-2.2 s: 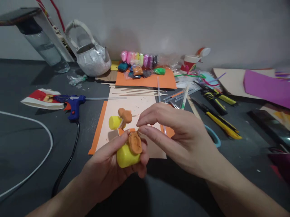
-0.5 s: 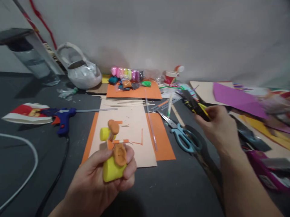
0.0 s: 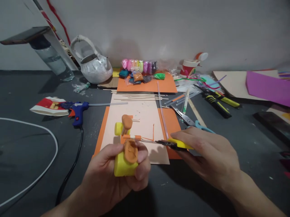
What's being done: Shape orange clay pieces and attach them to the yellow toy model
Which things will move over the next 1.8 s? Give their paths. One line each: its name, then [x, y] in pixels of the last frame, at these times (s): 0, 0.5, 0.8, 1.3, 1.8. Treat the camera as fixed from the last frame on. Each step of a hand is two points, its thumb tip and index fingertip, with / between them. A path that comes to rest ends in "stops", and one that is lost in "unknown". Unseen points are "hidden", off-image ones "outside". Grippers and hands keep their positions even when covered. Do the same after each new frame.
yellow and black utility knife: [177, 145] [172, 145] stops

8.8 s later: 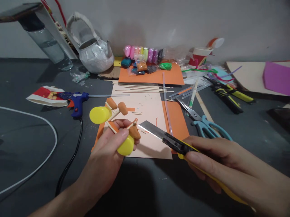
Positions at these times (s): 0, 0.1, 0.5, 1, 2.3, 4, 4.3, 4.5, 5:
yellow toy bicycle model with orange clay: [117, 125] [117, 126] [120, 129] [123, 132] [150, 171] [145, 167] [142, 165] stops
yellow and black utility knife: hidden hidden [189, 158] [188, 157] [173, 155] [201, 149] [200, 154] stops
left hand: [128, 124]/[130, 125] [129, 125]/[130, 125] [128, 127]/[133, 126] [129, 126]/[136, 129] [158, 156]/[161, 180] [154, 156]/[150, 156] [155, 154]/[148, 159] [155, 156]/[149, 157] [153, 155]/[157, 164]

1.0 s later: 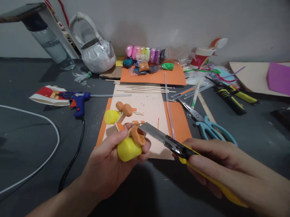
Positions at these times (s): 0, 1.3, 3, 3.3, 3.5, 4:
yellow toy bicycle model with orange clay: [126, 132] [153, 172] [148, 168] [145, 166] stops
yellow and black utility knife: [191, 159] [176, 156] [204, 150] [204, 155] [203, 156] [205, 157]
left hand: [132, 127]/[139, 129] [161, 157]/[163, 180] [157, 156]/[152, 157] [158, 155]/[150, 160] [158, 157]/[152, 158] [156, 156]/[160, 165]
right hand: [178, 156]/[180, 170] [173, 164]/[175, 170] [209, 157]/[199, 150] [210, 163]/[202, 157] [210, 165]/[200, 155] [213, 163]/[198, 155]

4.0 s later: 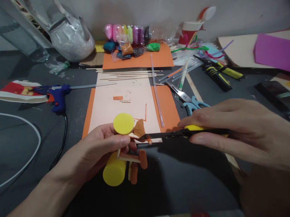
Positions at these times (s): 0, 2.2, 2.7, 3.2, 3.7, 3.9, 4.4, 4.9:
yellow toy bicycle model with orange clay: [125, 149] [123, 151] [124, 147] [125, 145] [125, 141] [126, 140] [129, 134] [119, 133]
yellow and black utility knife: [187, 132] hidden hidden [187, 127] [194, 125] [196, 110] [159, 111] [201, 133]
left hand: [135, 138]/[141, 147] [135, 139]/[135, 145] [135, 136]/[141, 147] [135, 134]/[136, 143] [137, 135]/[137, 139] [135, 136]/[143, 133] [131, 134]/[142, 132] [125, 138]/[130, 124]

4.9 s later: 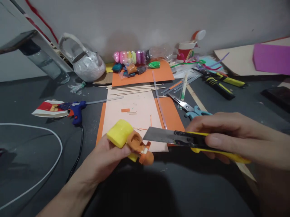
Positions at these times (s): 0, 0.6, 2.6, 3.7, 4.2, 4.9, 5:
yellow toy bicycle model with orange clay: [129, 142] [122, 135] [127, 133] [141, 161] [151, 172] [151, 170] [149, 167]
yellow and black utility knife: [196, 142] [188, 140] hidden [172, 117] [170, 118] stops
left hand: [134, 147]/[137, 135] [134, 136]/[128, 127] [136, 134]/[133, 125] [140, 155]/[147, 158] [152, 166]/[159, 164] [155, 165]/[162, 166] [152, 164]/[160, 163]
right hand: [199, 137]/[191, 149] [193, 136]/[186, 142] unknown

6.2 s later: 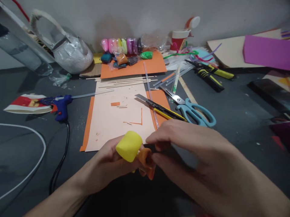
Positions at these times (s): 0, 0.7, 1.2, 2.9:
yellow toy bicycle model with orange clay: [135, 154] [130, 155] [113, 150] [112, 126]
yellow and black utility knife: [162, 110] [162, 110] [161, 109] [165, 139]
left hand: [143, 158]/[147, 157] [140, 164]/[143, 162] [127, 145]/[117, 139] [122, 134]/[115, 107]
right hand: [154, 151]/[148, 158] [160, 136]/[152, 134] [157, 113]/[162, 111] [170, 145]/[152, 134]

